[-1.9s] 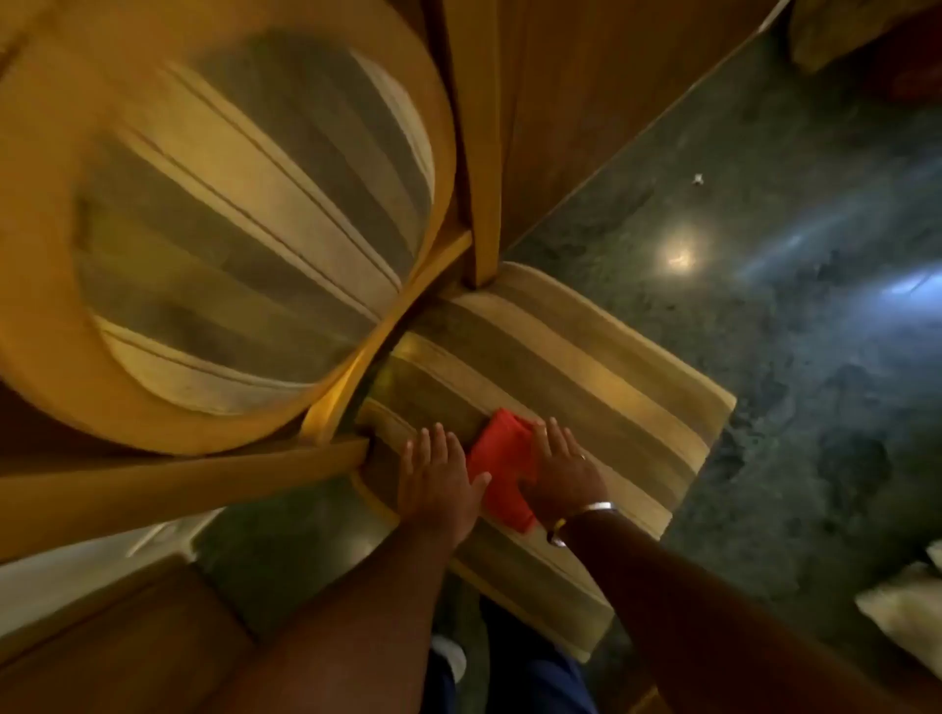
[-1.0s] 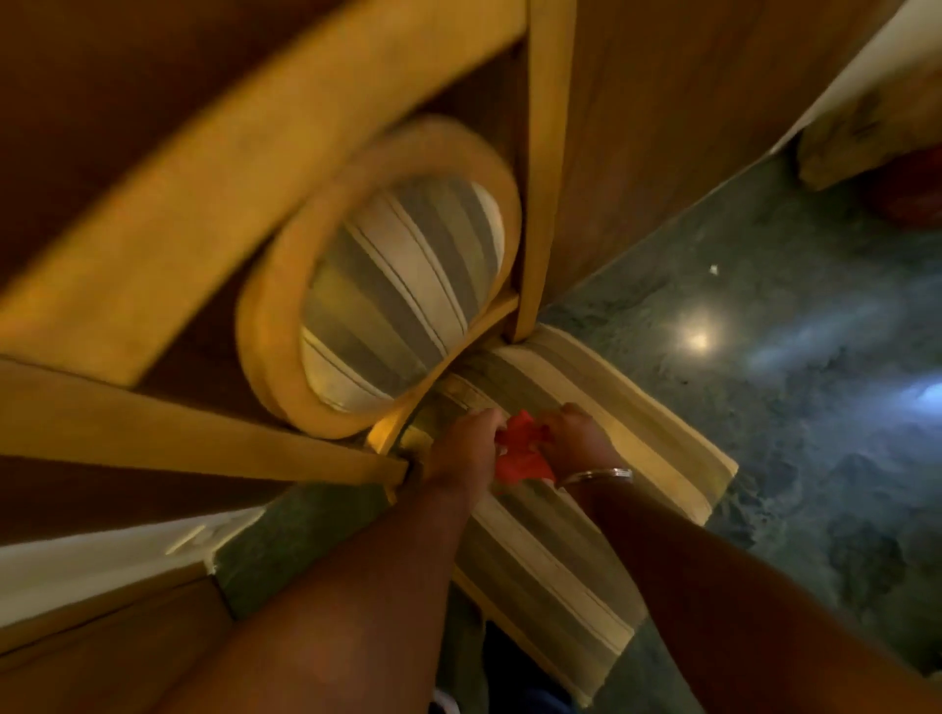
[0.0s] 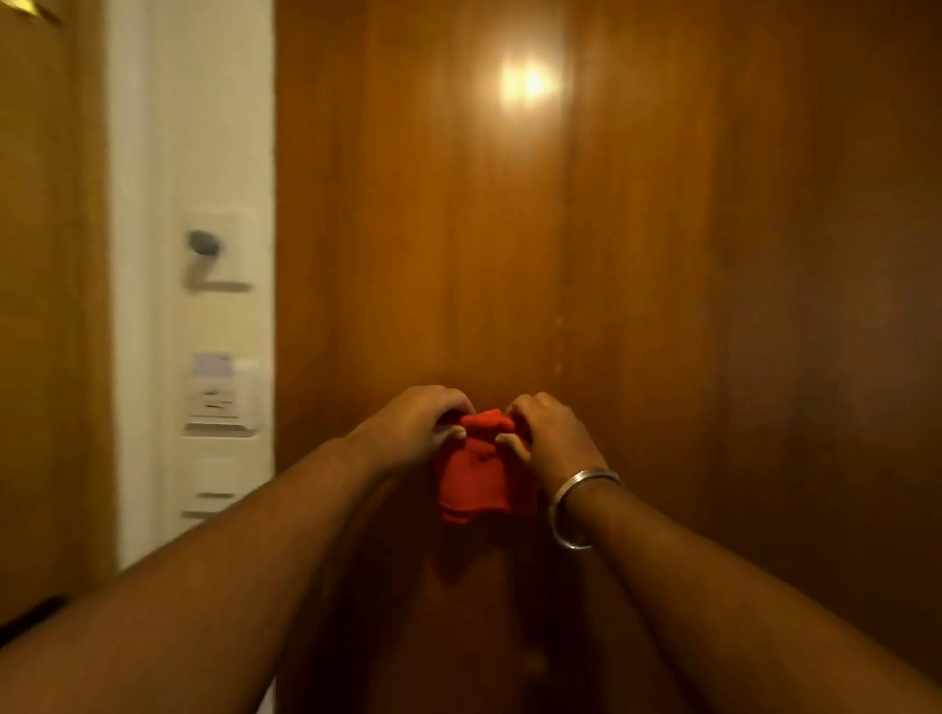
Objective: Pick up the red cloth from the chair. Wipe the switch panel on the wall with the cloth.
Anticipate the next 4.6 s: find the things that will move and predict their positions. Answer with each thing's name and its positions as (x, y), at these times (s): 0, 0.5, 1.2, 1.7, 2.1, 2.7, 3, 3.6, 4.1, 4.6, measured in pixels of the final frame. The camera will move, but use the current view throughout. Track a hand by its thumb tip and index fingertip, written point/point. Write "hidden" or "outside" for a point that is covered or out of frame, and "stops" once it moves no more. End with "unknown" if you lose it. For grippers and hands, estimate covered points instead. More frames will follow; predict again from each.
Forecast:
red cloth: (486, 468) (236, 419) (230, 417) (223, 410) (217, 392) (227, 402) (240, 406) (253, 415) (263, 412) (263, 411)
left hand: (463, 432)/(472, 419) (217, 386)/(233, 362) (214, 424)/(202, 367) (209, 427)/(193, 369) stops
right hand: (499, 434)/(511, 416) (259, 380)/(270, 362) (207, 443)/(222, 393) (233, 448)/(213, 391) (222, 436)/(204, 397) (243, 440)/(217, 396) (276, 437)/(222, 415) (291, 449)/(235, 422) (284, 447)/(251, 414) (292, 446)/(258, 413)

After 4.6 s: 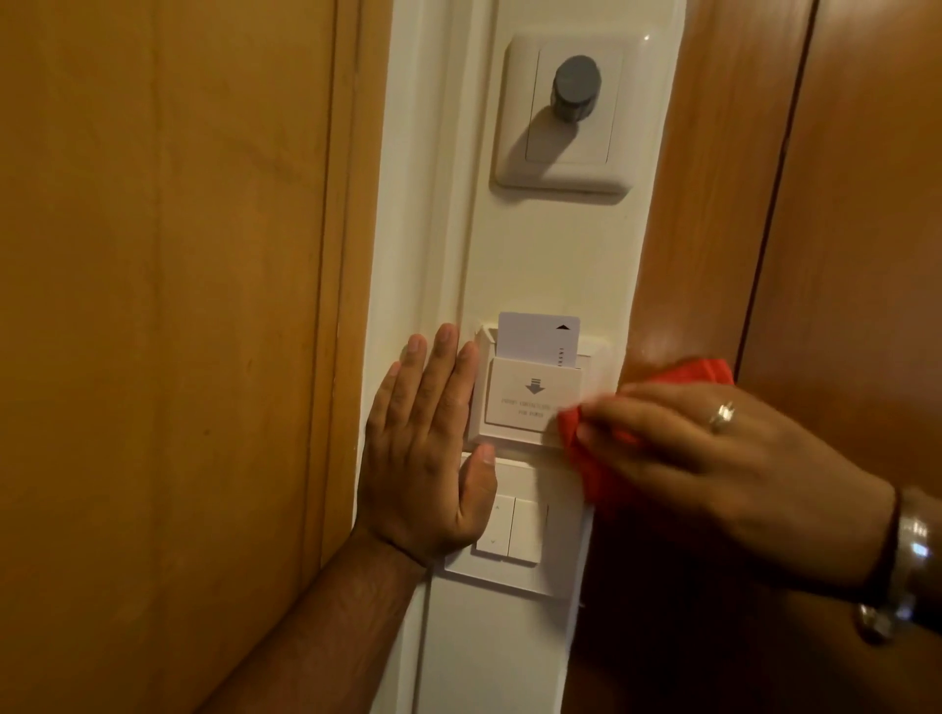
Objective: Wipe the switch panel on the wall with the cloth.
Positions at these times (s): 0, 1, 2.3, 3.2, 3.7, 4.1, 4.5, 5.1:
red cloth: (637, 434) (620, 435) (587, 415) (601, 423) (619, 434) (629, 393) (636, 423) (603, 420)
left hand: (485, 435)/(466, 337) (484, 436)/(467, 337) (491, 427)/(467, 339) (486, 435)/(467, 337) (487, 436)/(466, 336) (488, 434)/(468, 337) (488, 436)/(468, 338) (503, 427)/(469, 340)
right hand: (652, 496)/(595, 429) (571, 527)/(540, 452) (578, 491)/(510, 448) (637, 495)/(541, 429) (624, 499)/(569, 443) (616, 433)/(589, 349) (612, 471)/(580, 406) (568, 475)/(530, 428)

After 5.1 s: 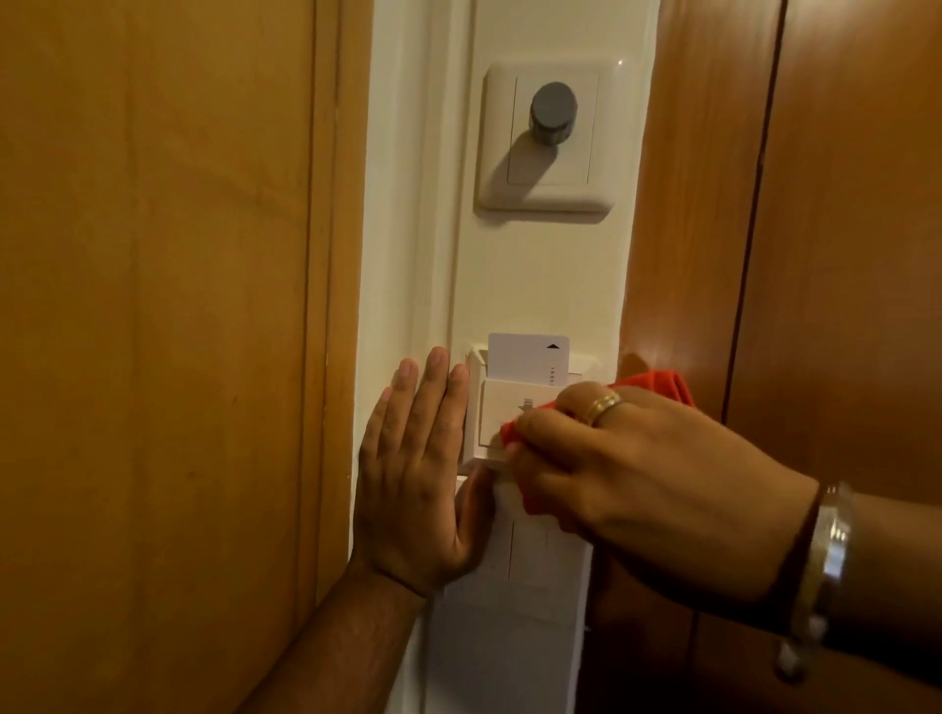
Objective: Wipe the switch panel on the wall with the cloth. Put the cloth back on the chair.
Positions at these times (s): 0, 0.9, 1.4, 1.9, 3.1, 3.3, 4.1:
red cloth: (596, 439) (607, 413) (612, 456) (574, 445) outside hidden hidden
left hand: (497, 448)/(460, 361) (483, 453)/(459, 357) (485, 456)/(459, 356) (490, 442)/(461, 356) outside outside unknown
right hand: (564, 497)/(524, 449) (607, 486)/(560, 415) (615, 542)/(563, 473) (548, 506)/(508, 450) unknown

